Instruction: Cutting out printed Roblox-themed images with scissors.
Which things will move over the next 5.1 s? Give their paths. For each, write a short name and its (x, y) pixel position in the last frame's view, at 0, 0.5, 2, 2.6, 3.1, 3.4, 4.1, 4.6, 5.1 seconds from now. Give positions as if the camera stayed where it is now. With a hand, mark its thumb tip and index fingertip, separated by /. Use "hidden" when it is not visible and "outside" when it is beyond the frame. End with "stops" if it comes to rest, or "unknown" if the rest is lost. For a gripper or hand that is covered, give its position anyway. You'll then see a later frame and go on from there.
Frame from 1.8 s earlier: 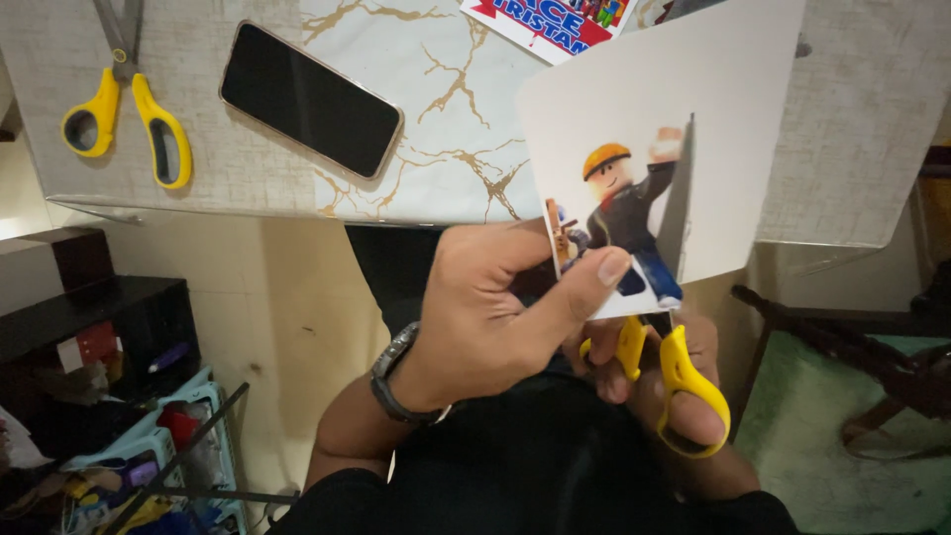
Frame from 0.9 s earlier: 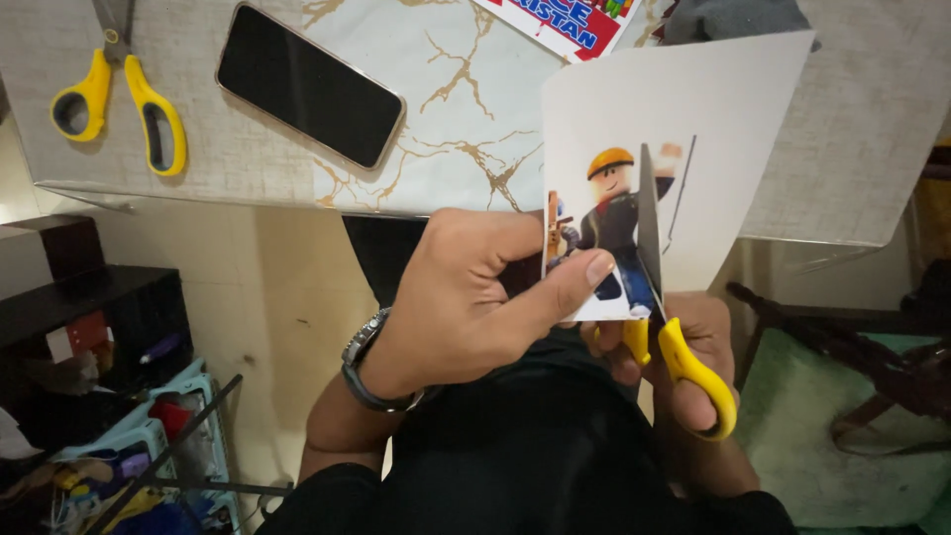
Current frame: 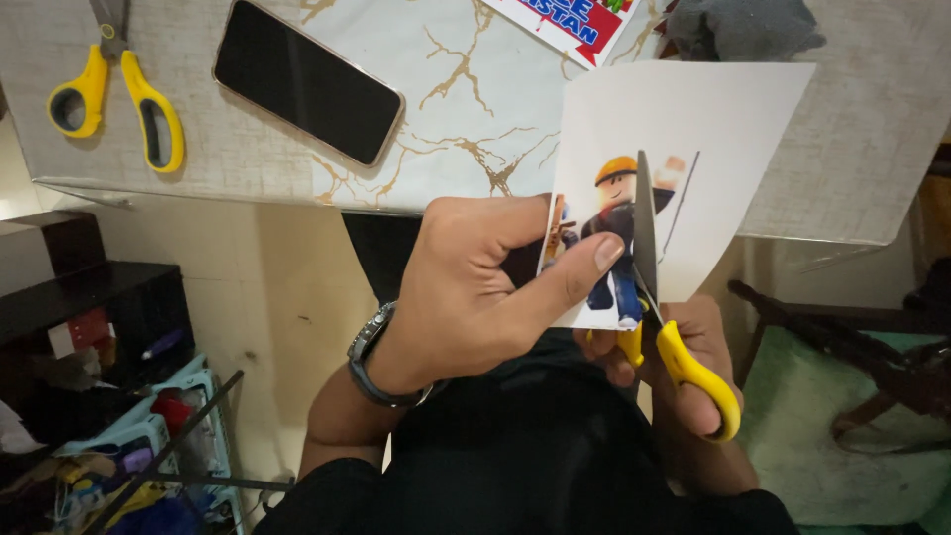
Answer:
printed Roblox character sheet: (669, 190) (675, 189) (671, 200) (659, 202) (662, 199) (669, 205) (696, 219) (712, 225) (711, 231)
yellow-handled scissors: (651, 308) (656, 311) (661, 312) (663, 310) (663, 308) (670, 312) (670, 320) (679, 331) (680, 332)
left hand: (605, 248)/(575, 261) (613, 248)/(571, 267) (641, 266)/(623, 286) (642, 271)/(631, 285) (647, 278)/(635, 309) (656, 281)/(642, 297) (645, 245)/(652, 222) (666, 254)/(670, 230) (666, 262)/(665, 255)
right hand: (719, 417)/(609, 339) (722, 425)/(619, 350) (725, 428)/(607, 334) (736, 423)/(620, 336) (705, 414)/(615, 319) (713, 411)/(622, 323) (729, 427)/(622, 320) (742, 431)/(628, 318) (681, 286)/(608, 283)

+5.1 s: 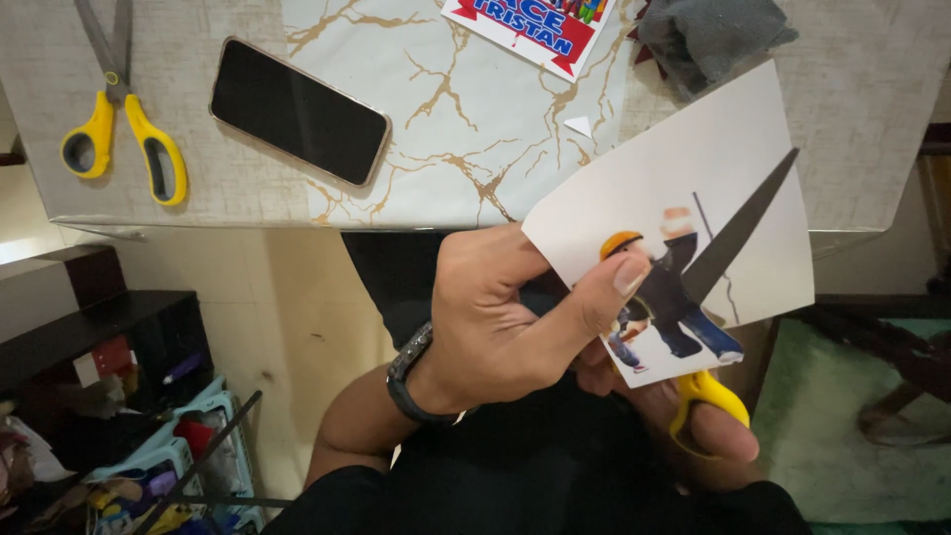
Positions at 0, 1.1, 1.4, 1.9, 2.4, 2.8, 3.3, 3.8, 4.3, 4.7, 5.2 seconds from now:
printed Roblox character sheet: (676, 230) (658, 246) (652, 248) (653, 253) (639, 242) (631, 244) (615, 245) (630, 226) (615, 242) (605, 248) (601, 252)
yellow-handled scissors: (676, 330) (672, 325) (671, 325) (666, 323) (657, 314) (652, 309) (647, 306) (655, 305) (651, 309) (648, 302) (644, 299)
left hand: (633, 263)/(635, 256) (635, 290)/(635, 298) (632, 292)/(628, 295) (627, 293)/(629, 297) (608, 279)/(607, 279) (596, 278)/(597, 281) (581, 278)/(573, 284) (598, 239)/(604, 219) (589, 253)/(590, 246) (587, 254)/(594, 241) (586, 258)/(595, 236)
right hand: (674, 283)/(603, 283) (689, 331)/(608, 291) (702, 357)/(610, 298) (689, 353)/(625, 295) (699, 391)/(610, 277) (694, 413)/(614, 303) (691, 411)/(623, 328) (691, 417)/(617, 352) (689, 419)/(626, 315) (683, 411)/(633, 352) (683, 416)/(621, 340)

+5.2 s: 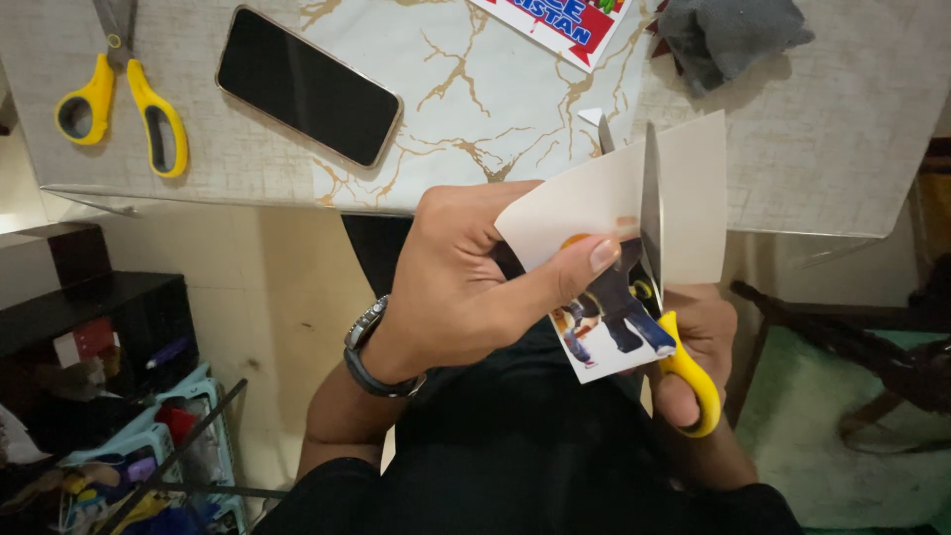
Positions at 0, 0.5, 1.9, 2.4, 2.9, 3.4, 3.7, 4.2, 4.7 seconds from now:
printed Roblox character sheet: (617, 245) (609, 252) (587, 213) (546, 135) outside outside (627, 150) (653, 184) (650, 181)
yellow-handled scissors: (649, 297) (645, 297) (629, 250) (577, 179) (641, 174) (772, 228) (669, 291) (686, 285) (678, 279)
left hand: (602, 250)/(611, 229) (597, 253)/(609, 237) (593, 223)/(601, 206) (549, 147)/(551, 133) outside (759, 35)/outside (605, 185)/(591, 147) (635, 224)/(622, 178) (627, 220)/(617, 174)
right hand: (687, 413)/(622, 338) (683, 413)/(615, 335) (661, 356)/(612, 311) (576, 218)/(560, 227) (617, 245)/(599, 210) (768, 336)/(707, 247) (698, 405)/(629, 302) (727, 407)/(630, 296) (720, 402)/(627, 292)

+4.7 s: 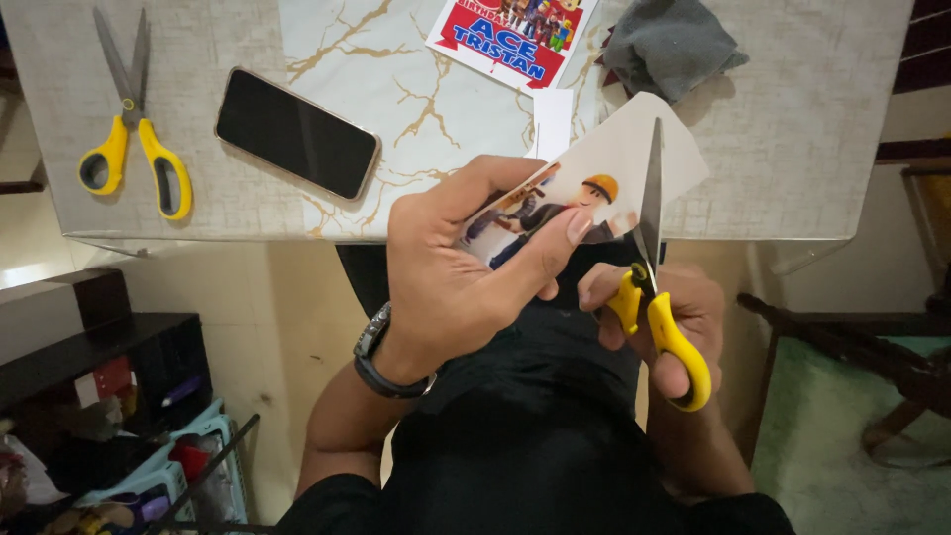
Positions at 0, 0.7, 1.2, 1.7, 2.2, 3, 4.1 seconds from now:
printed Roblox character sheet: (591, 186) (586, 187) (573, 188) (527, 157) (490, 157) (456, 194) (506, 143)
yellow-handled scissors: (645, 279) (640, 276) (631, 272) (580, 208) (572, 185) (620, 121) (756, 103)
left hand: (575, 220)/(565, 181) (572, 221)/(563, 186) (568, 219)/(561, 186) (535, 169)/(534, 173) (487, 164)/(486, 158) (464, 213)/(443, 162) (528, 177)/(532, 163)
right hand: (686, 389)/(603, 297) (676, 386)/(611, 319) (649, 374)/(606, 311) (603, 273)/(566, 259) (587, 212)/(567, 219) (602, 186)/(590, 157) (661, 234)/(653, 156)

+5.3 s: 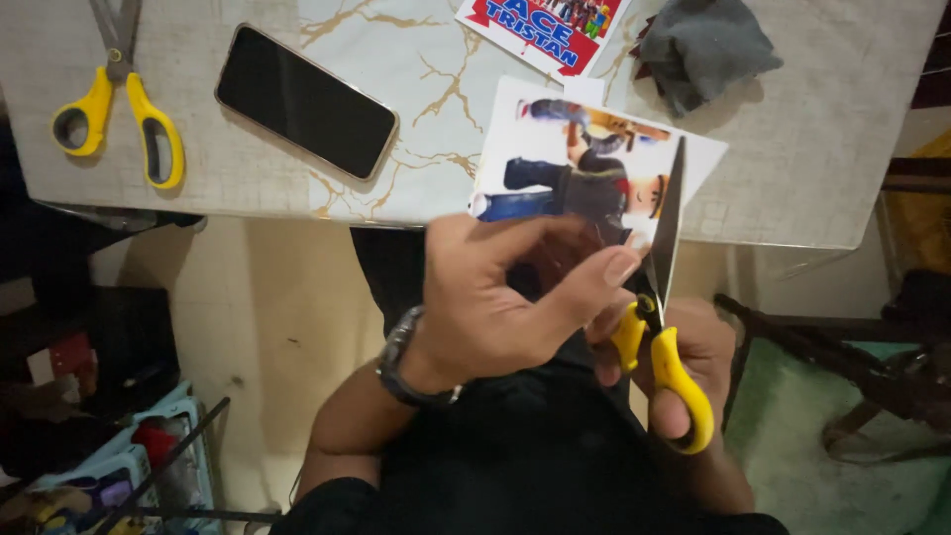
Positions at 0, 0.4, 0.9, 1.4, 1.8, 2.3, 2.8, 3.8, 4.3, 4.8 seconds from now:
printed Roblox character sheet: (591, 171) (602, 165) (627, 169) (622, 176) (625, 182) (622, 187) (619, 181) (615, 186) (577, 224) (575, 228)
yellow-handled scissors: (651, 309) (647, 321) (645, 321) (641, 320) (640, 322) (637, 321) (636, 320) (642, 323) stops
left hand: (619, 253)/(604, 243) (595, 242)/(580, 247) (596, 262)/(582, 249) (590, 259)/(584, 244) (595, 265)/(588, 258) (591, 264)/(585, 258) (589, 263)/(578, 254) (597, 279)/(586, 266) (603, 294)/(598, 293) (594, 290)/(592, 288)
right hand: (684, 432)/(604, 336) (696, 440)/(606, 353) (702, 434)/(610, 355) (707, 425)/(605, 349) (706, 431)/(597, 338) (695, 428)/(604, 343) (691, 427)/(608, 335) (715, 423)/(603, 352) (724, 450)/(594, 361) (721, 432)/(599, 363)

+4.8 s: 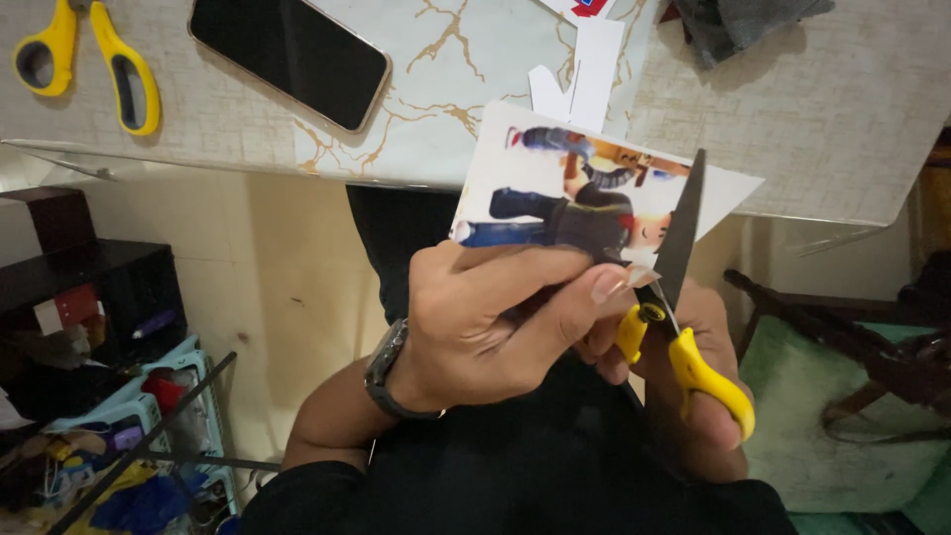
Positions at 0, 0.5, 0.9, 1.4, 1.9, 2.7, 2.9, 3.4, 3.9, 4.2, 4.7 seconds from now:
printed Roblox character sheet: (594, 196) (601, 194) (596, 186) (660, 156) (685, 139) (697, 155) (696, 158) (682, 170) (683, 164) (683, 171) (656, 164)
left hand: (613, 272)/(610, 269) (607, 270)/(595, 271) (606, 278)/(603, 277) (599, 256)/(595, 247) (610, 260)/(614, 250) (615, 268)/(615, 262) (619, 274)/(614, 263) (605, 279)/(603, 268) (611, 282)/(605, 270) (609, 295)/(609, 281) (608, 283)/(606, 270)
right hand: (743, 430)/(610, 344) (749, 424)/(608, 340) (748, 437)/(618, 350) (730, 439)/(607, 345) (711, 437)/(606, 328) (757, 432)/(625, 357) (755, 442)/(616, 353) (751, 427)/(609, 345) (736, 426)/(615, 353) (724, 429)/(611, 346) (714, 408)/(605, 346)

